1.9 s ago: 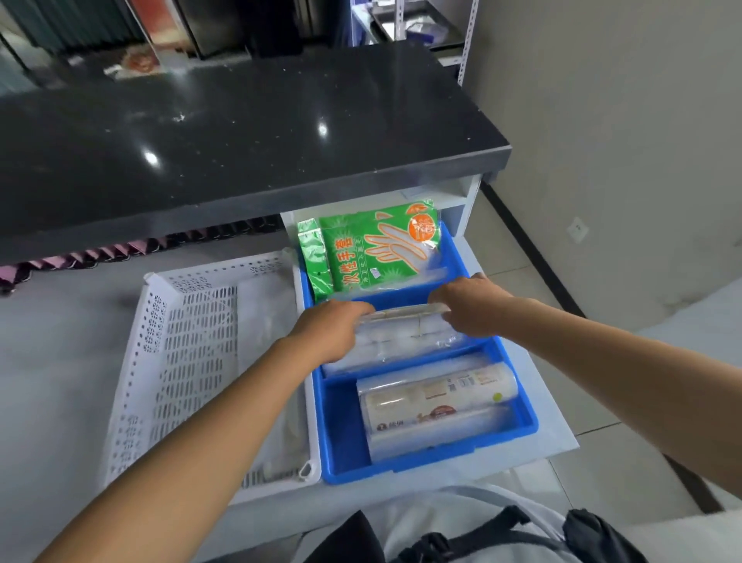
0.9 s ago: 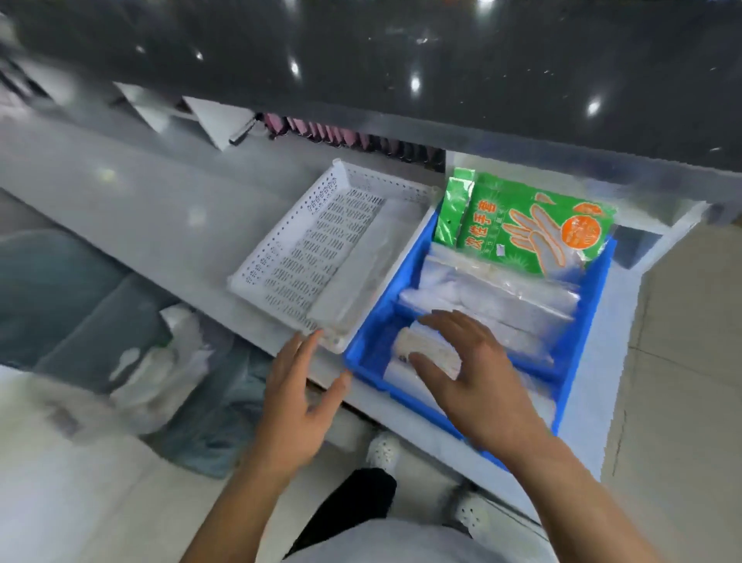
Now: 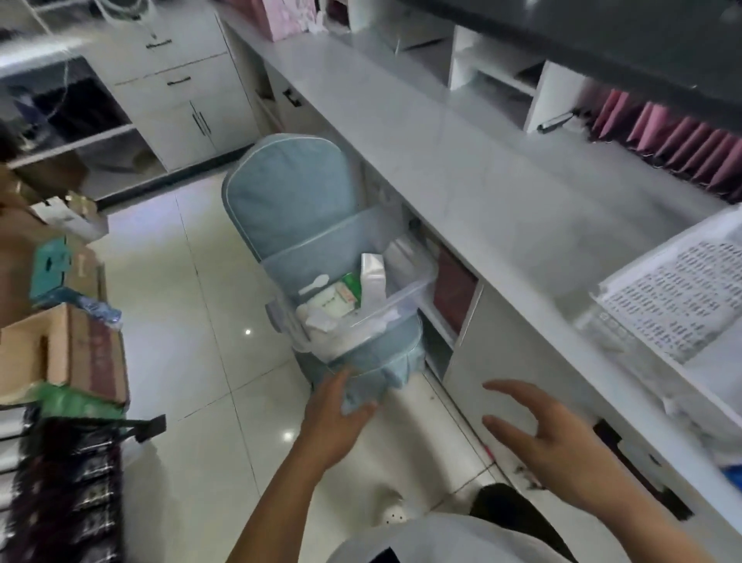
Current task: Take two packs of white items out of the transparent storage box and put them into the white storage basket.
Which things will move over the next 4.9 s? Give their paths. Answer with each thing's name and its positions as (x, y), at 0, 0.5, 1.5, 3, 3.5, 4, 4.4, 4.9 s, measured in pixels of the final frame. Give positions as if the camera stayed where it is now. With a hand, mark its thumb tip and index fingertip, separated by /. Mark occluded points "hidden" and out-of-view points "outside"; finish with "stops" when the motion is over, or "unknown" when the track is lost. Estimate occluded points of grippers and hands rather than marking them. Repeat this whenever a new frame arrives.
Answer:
rubber-banded bundle of white bags: (334, 324) (334, 324) (352, 321) (309, 199) (412, 255) (638, 285) (709, 273) (667, 287)
left hand: (378, 399)/(362, 367) (313, 362)/(293, 348) (345, 327)/(348, 321) (298, 207)/(298, 189) (392, 250)/(420, 228) (534, 260)/(549, 249) (626, 273)/(665, 259) (621, 276)/(645, 260)
right hand: (486, 418)/(482, 382) (383, 308)/(384, 296) (375, 298)/(379, 300) (315, 198)/(317, 180) (425, 258)/(458, 228) (650, 293)/(701, 269) (725, 277)/outside (665, 301)/(704, 274)

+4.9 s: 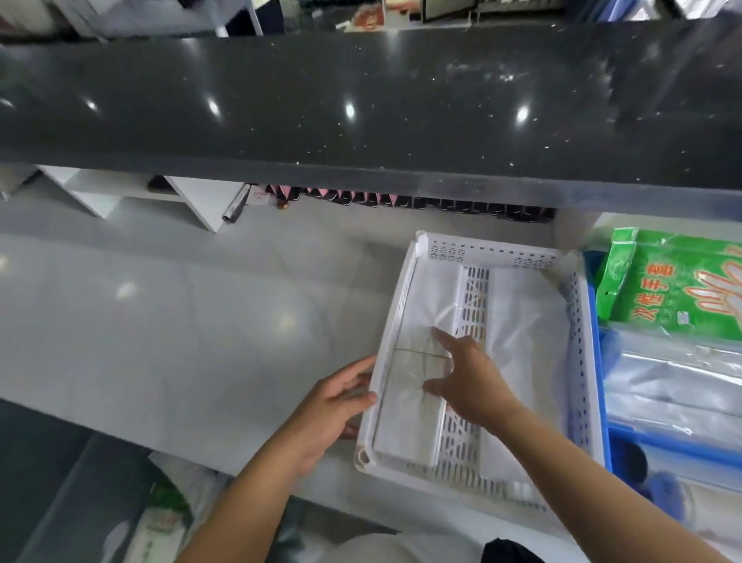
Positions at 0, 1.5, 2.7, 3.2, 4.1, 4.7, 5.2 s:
rubber-banded bundle of white bags: (199, 488) (199, 488) (195, 483) (55, 546) outside outside (454, 374)
transparent storage box: (139, 511) (159, 522) (191, 495) (144, 511) stops
left hand: (372, 398)/(381, 358) outside outside outside outside outside (367, 402)/(365, 365)
right hand: (425, 380)/(435, 322) outside (187, 491)/(194, 480) (61, 558)/(74, 536) outside outside (466, 387)/(477, 339)

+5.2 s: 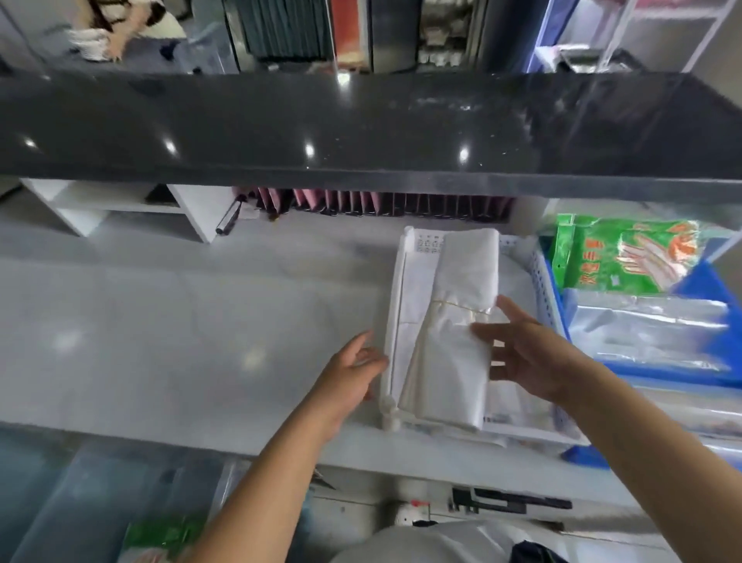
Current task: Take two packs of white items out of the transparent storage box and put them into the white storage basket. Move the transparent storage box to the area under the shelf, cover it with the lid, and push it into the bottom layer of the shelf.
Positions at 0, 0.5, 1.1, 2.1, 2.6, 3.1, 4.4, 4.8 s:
rubber-banded bundle of white bags: (456, 329) (432, 320) (432, 313) hidden hidden hidden (463, 394) hidden
transparent storage box: (139, 511) (139, 511) (139, 511) (139, 511) (141, 554) outside outside outside
left hand: (388, 357)/(379, 332) (388, 366)/(390, 339) (387, 365)/(391, 338) outside outside outside outside outside
right hand: (469, 332)/(470, 299) (422, 344)/(448, 297) (402, 337)/(418, 298) outside outside (143, 522)/(175, 494) outside unknown

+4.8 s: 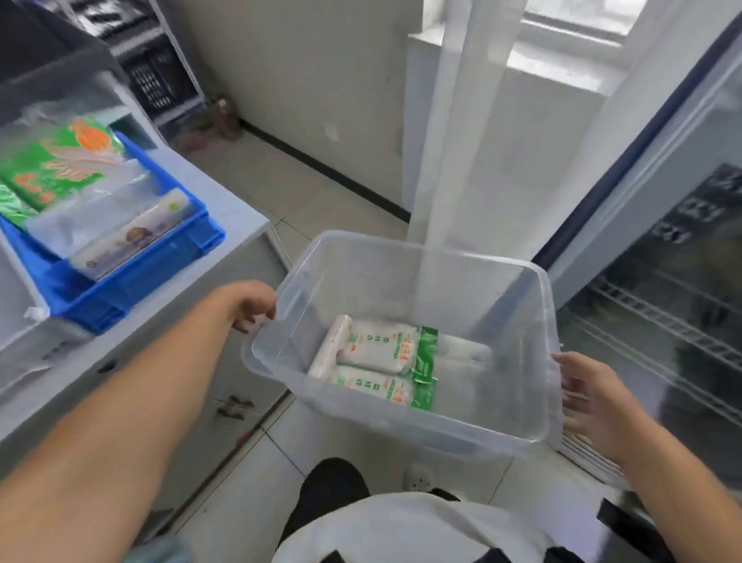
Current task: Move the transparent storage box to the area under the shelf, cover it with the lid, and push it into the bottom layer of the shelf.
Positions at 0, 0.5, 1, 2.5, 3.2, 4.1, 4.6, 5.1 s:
transparent storage box: (406, 342) (399, 214) (352, 129) (119, 54) outside outside (1, 51) (36, 96)
left hand: (270, 314)/(279, 309) (315, 153)/(303, 161) (279, 104)/(273, 118) (50, 63)/(52, 63) outside outside outside (17, 84)/(22, 92)
right hand: (547, 358)/(537, 369) (511, 195)/(503, 212) (421, 98)/(419, 108) (142, 2)/(143, 4) outside outside (3, 45)/(6, 54) (34, 96)/(36, 103)

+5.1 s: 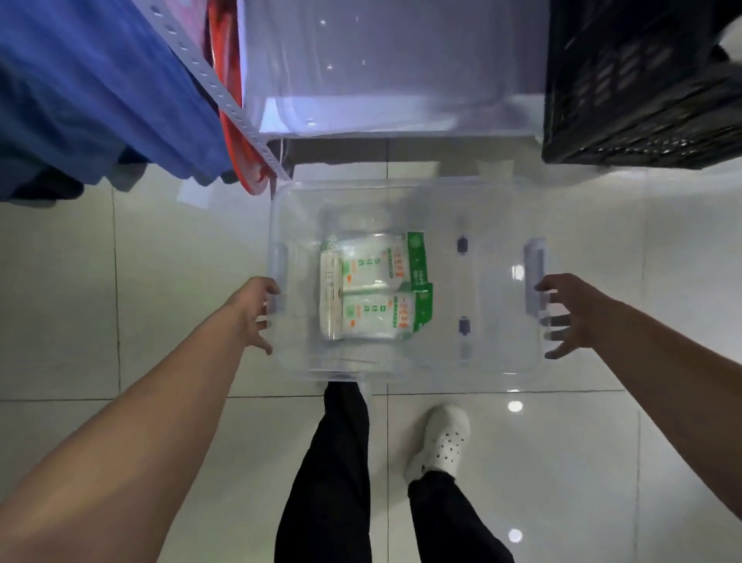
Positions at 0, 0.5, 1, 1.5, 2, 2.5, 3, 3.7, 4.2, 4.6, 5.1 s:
transparent storage box: (408, 282) (404, 248) (405, 249) (409, 255) (407, 278) stops
transparent box lid: (388, 64) (388, 64) (388, 64) (399, 83) (422, 101) (424, 193) (407, 235) (398, 239) (393, 246) (412, 251) (411, 251)
left hand: (279, 296)/(280, 301) (298, 256)/(298, 259) (305, 197)/(297, 184) (321, 164)/(330, 151) (328, 131)/(312, 110) (335, 122)/(315, 85) (329, 172)/(319, 145) (311, 198)/(301, 171) (295, 212)/(292, 186) (316, 239)/(295, 214) (311, 238)/(297, 225)
right hand: (534, 292)/(534, 304) (495, 262)/(500, 268) (487, 243)/(497, 222) (487, 243)/(495, 226) (500, 186)/(564, 151) (557, 182)/(562, 168) (492, 215)/(506, 188) (504, 233)/(508, 203) (481, 250)/(486, 220) (384, 281)/(384, 229) (382, 281)/(374, 225)

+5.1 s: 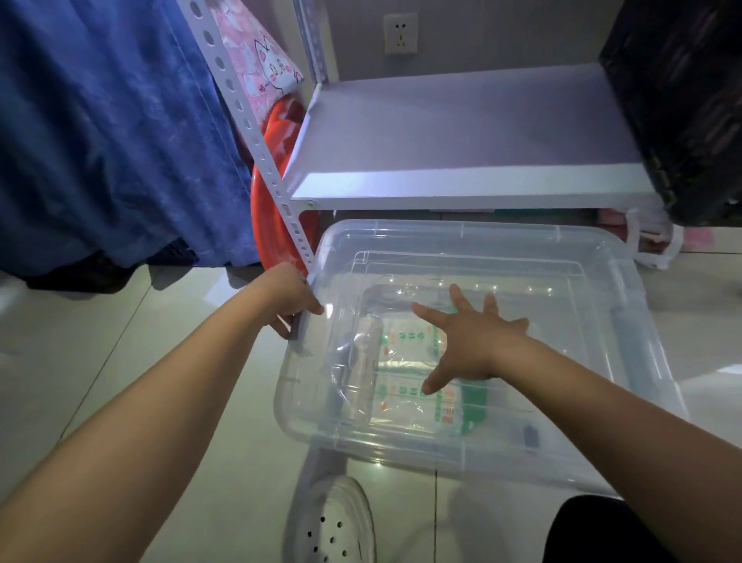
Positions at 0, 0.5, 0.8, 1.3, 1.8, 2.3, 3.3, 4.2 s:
transparent storage box: (470, 362) (470, 362) (470, 362) (470, 362) (485, 367) (487, 360) (542, 119) (494, 56)
transparent box lid: (473, 345) (459, 343) (457, 339) (453, 337) (470, 337) (483, 327) outside outside
left hand: (321, 313)/(308, 298) (475, 360)/(471, 310) (476, 359)/(470, 312) (476, 360)/(471, 313) (293, 386)/(258, 336) (303, 415)/(307, 381) (295, 161)/(234, 72) (328, 3)/outside
right hand: (422, 389)/(413, 299) (627, 317)/(671, 286) (636, 360)/(634, 363) (624, 358)/(641, 351) (667, 472)/(652, 434) (690, 436)/(678, 400) outside outside

